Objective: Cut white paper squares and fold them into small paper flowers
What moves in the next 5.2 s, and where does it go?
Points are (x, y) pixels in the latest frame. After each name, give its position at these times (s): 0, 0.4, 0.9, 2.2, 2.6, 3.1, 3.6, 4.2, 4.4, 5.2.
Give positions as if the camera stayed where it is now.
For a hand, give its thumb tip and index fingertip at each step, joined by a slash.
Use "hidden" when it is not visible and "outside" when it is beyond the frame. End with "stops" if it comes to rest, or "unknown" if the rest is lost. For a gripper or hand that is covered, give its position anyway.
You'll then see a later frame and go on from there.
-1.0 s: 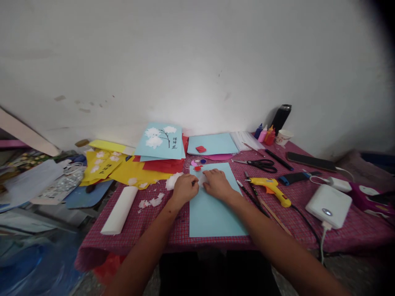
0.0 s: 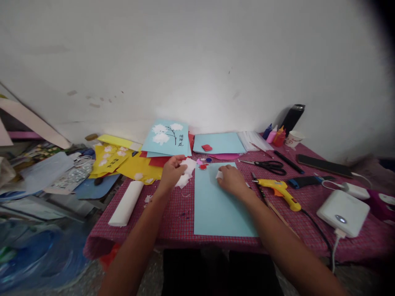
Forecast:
white paper square: (219, 174) (219, 175) (210, 171) (208, 172) (207, 170) (208, 171) (208, 171) (206, 177) (210, 184) (211, 188)
left hand: (187, 167)/(185, 158) (178, 174)/(179, 165) (207, 176)/(208, 174) (209, 174)/(211, 174) (208, 172)/(209, 174) (208, 174)/(209, 177) (208, 173)/(208, 177) (205, 178)/(205, 169) (207, 182)/(210, 175) (208, 172)/(208, 176)
right hand: (219, 178)/(219, 171) (220, 174)/(221, 176) (213, 169)/(209, 171) (213, 172)/(212, 176) (212, 173)/(212, 174) (209, 176)/(211, 174) (212, 175)/(212, 177) (217, 168)/(218, 169) (218, 167)/(217, 167) (212, 171)/(213, 175)

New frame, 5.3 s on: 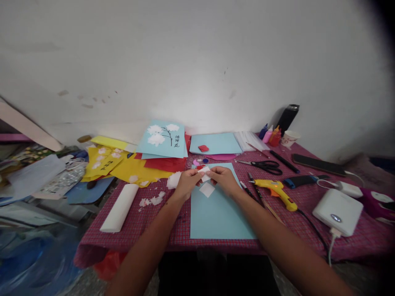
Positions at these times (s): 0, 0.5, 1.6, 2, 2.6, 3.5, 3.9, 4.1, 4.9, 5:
left hand: (204, 173)/(204, 177) (204, 173)/(203, 177) (196, 166)/(196, 171) (193, 165)/(192, 168) (201, 170)/(201, 169) (201, 171)/(199, 174) (201, 170)/(198, 173) (201, 170)/(199, 172) (198, 168)/(197, 172) (197, 167)/(196, 171)
right hand: (208, 172)/(210, 177) (210, 171)/(207, 170) (211, 181)/(208, 180) (216, 174)/(217, 175) (213, 169)/(212, 170) (212, 169)/(216, 175) (210, 171)/(215, 176) (209, 171)/(215, 176) (207, 179)/(204, 179) (206, 181)/(203, 181)

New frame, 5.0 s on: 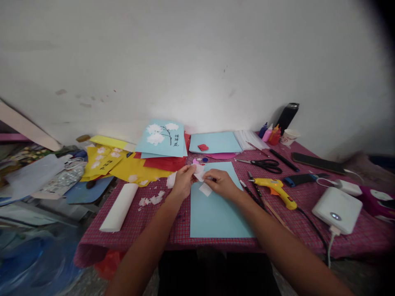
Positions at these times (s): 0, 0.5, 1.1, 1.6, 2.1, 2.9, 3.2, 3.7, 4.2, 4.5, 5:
white paper square: (201, 175) (198, 182) (205, 176) (209, 173) (207, 172) (209, 172) (210, 171) (208, 172) (202, 176) stops
white paper square: hidden hidden hidden hidden hidden (202, 170) (200, 169) (197, 175) stops
left hand: (196, 166)/(196, 170) (193, 164)/(193, 168) (202, 170)/(204, 173) (197, 177)/(196, 167) (208, 177)/(206, 170) (203, 173)/(200, 167) (199, 171)/(197, 166) (192, 172)/(196, 167) (194, 179)/(194, 171) stops
right hand: (206, 180)/(203, 180) (204, 187)/(202, 187) (206, 174)/(209, 176) (210, 171)/(211, 171) (208, 172)/(210, 172) (211, 169)/(212, 166) (214, 167)/(215, 165) (213, 170)/(213, 167) (210, 176)/(207, 169) (208, 178)/(201, 169) (208, 179)/(205, 172)

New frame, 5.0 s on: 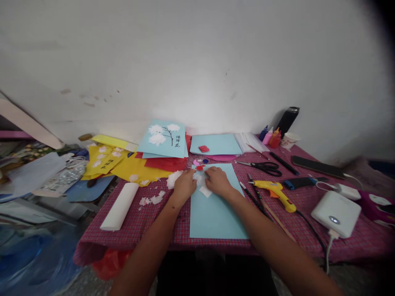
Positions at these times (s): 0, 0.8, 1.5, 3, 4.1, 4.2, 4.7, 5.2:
white paper square: (206, 190) (206, 190) (206, 190) (206, 190) (206, 190) (206, 190) (205, 188) (204, 176)
white paper square: (201, 178) (201, 173) (197, 176) (195, 173) (179, 177) (178, 177) hidden hidden
left hand: (194, 180)/(196, 172) (192, 179)/(195, 171) (187, 177)/(193, 168) (188, 174)/(193, 169) (173, 176)/(177, 169) (174, 177)/(178, 169) (203, 171)/(206, 167) (204, 178)/(205, 180)
right hand: (209, 180)/(205, 173) (208, 173)/(206, 174) (200, 186)/(198, 175) (201, 178)/(201, 179) (214, 183)/(208, 178) (213, 186)/(206, 178) (212, 184)/(210, 183) (210, 175)/(208, 174)

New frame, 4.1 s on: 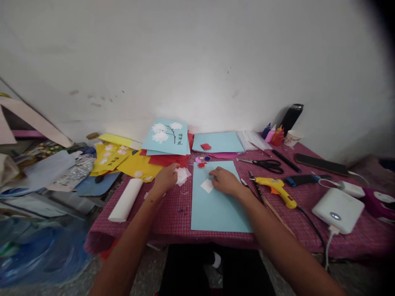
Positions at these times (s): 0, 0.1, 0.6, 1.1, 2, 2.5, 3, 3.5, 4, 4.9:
white paper square: (207, 186) (207, 186) (206, 183) (204, 172) (208, 167) (206, 187) stops
left hand: (175, 172)/(179, 165) (176, 173)/(180, 166) (204, 167)/(207, 163) (205, 174)/(206, 176) (203, 169)/(203, 174) (201, 167)/(200, 173) (206, 171)/(202, 176) stops
right hand: (215, 179)/(209, 175) (214, 181)/(207, 174) (213, 180)/(211, 179) (211, 171)/(209, 170) (214, 164)/(215, 173) (206, 181)/(211, 185) (209, 169)/(212, 175) stops

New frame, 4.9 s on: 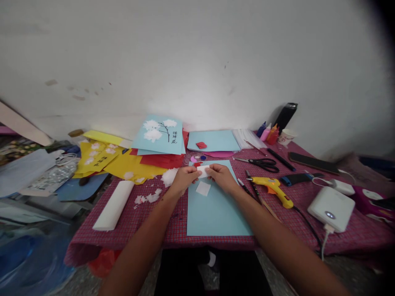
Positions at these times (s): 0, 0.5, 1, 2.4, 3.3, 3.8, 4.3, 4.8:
white paper square: (203, 171) (204, 172) (204, 174) (203, 171) (204, 168) (203, 171) (198, 168) (193, 165)
left hand: (202, 172)/(200, 176) (204, 173)/(198, 177) (202, 171)/(203, 173) (201, 170)/(201, 173) (204, 173)/(203, 172) (202, 170)/(200, 173) (197, 167)/(196, 168) (191, 164)/(190, 166)

